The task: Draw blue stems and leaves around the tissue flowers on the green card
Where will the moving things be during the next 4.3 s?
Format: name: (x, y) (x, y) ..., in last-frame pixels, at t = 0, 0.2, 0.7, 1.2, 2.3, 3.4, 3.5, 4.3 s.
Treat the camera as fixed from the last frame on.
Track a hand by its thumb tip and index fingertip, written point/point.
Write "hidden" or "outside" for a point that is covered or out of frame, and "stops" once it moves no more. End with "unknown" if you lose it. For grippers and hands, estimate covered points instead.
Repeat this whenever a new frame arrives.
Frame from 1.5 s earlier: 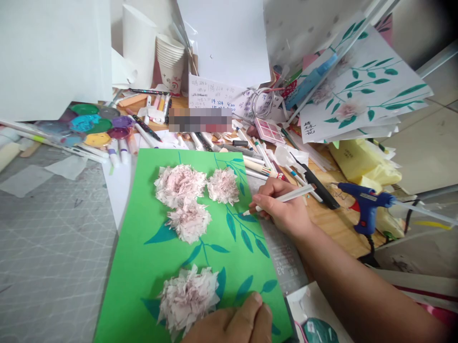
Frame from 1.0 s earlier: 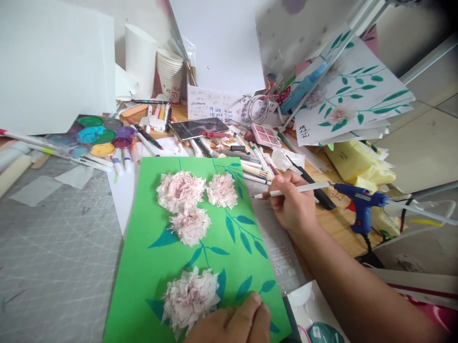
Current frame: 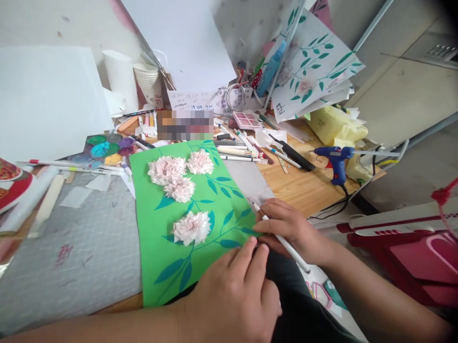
white marker pen: (281, 238) (302, 200) (277, 200) (281, 196) (279, 196) stops
left hand: (276, 297)/(261, 297) (264, 280)/(253, 283) (263, 280)/(252, 280) stops
right hand: (267, 234)/(256, 231) (277, 200)/(261, 195) (251, 199)/(264, 208) (258, 193)/(268, 203) (258, 192)/(266, 204) (258, 194)/(268, 205) (258, 194)/(267, 205) (255, 194)/(264, 206)

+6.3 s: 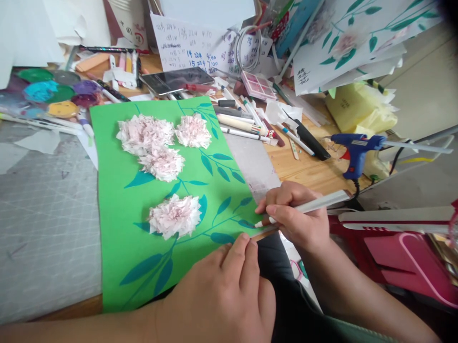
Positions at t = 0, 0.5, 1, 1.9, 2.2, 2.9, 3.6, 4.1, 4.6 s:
white marker pen: (302, 209) (302, 211) (300, 212) (299, 212) (296, 213) (304, 193) (273, 207) (278, 202) (274, 202)
left hand: (257, 287)/(251, 284) (257, 284)/(253, 281) (259, 289)/(252, 285) (265, 298)/(255, 278) (267, 294)/(255, 277) (257, 283)/(250, 286) (255, 279)/(250, 287) stops
right hand: (264, 206)/(283, 220) (266, 209)/(285, 225) (264, 208)/(281, 225) (263, 206)/(278, 222) (260, 208)/(274, 223) (274, 183)/(283, 199) (238, 197)/(250, 211) (244, 190)/(255, 206) (242, 190)/(253, 205)

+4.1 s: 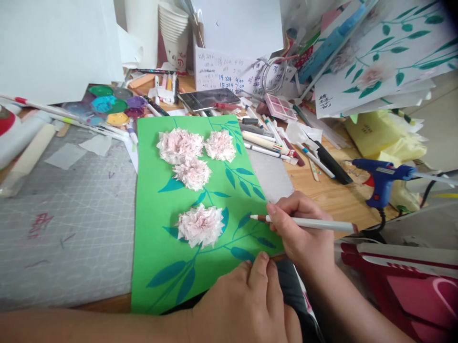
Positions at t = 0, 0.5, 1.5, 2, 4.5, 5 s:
white marker pen: (303, 223) (300, 222) (295, 225) (295, 227) (317, 267) (311, 268)
left hand: (276, 302)/(269, 310) (277, 302)/(268, 309) (278, 298)/(271, 307) (276, 298)/(270, 309) outside outside
right hand: (268, 206)/(278, 223) (266, 206)/(276, 222) (260, 211)/(271, 227) (258, 215)/(272, 230) (279, 248)/(300, 274) (272, 249)/(289, 272)

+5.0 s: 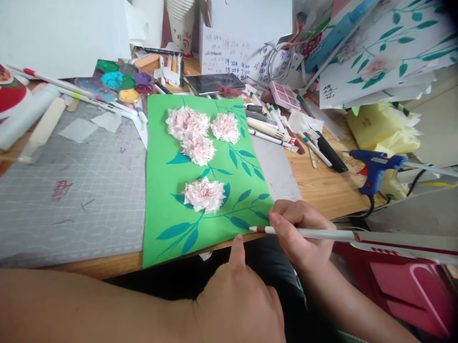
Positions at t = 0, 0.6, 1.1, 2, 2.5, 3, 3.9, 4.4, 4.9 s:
green card with tissue flowers: (203, 173) (203, 174) (203, 174) (203, 174) (204, 175) (204, 172) (243, 165) (253, 168) (235, 155)
white marker pen: (304, 232) (308, 231) (301, 229) (298, 227) (290, 228) (346, 220) (329, 213) (331, 199) (311, 142)
left hand: (275, 302)/(251, 304) (273, 300)/(250, 305) (272, 298)/(251, 303) (271, 294)/(254, 304) (266, 294)/(251, 302) (281, 302)/(260, 300) (206, 277)/(197, 281) (214, 271)/(208, 275) unknown
right hand: (271, 219)/(285, 237) (276, 216)/(290, 236) (269, 217)/(281, 234) (266, 215)/(278, 231) (260, 216)/(272, 231) (320, 206)/(321, 189) (303, 210)/(310, 195) (309, 196)/(311, 183) (295, 147)/(296, 137)

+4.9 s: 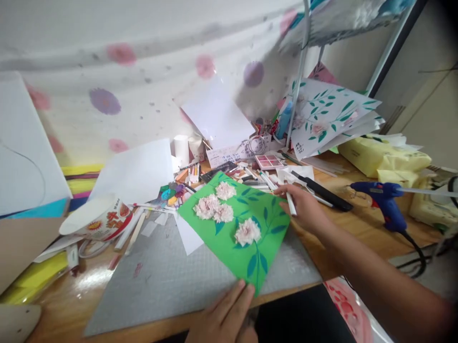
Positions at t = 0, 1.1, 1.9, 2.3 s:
white marker pen: (289, 198) (300, 253) (305, 254) (303, 255)
right hand: (279, 205)/(276, 197) (275, 248)/(279, 256) (278, 255)/(286, 266) (277, 253)/(284, 264)

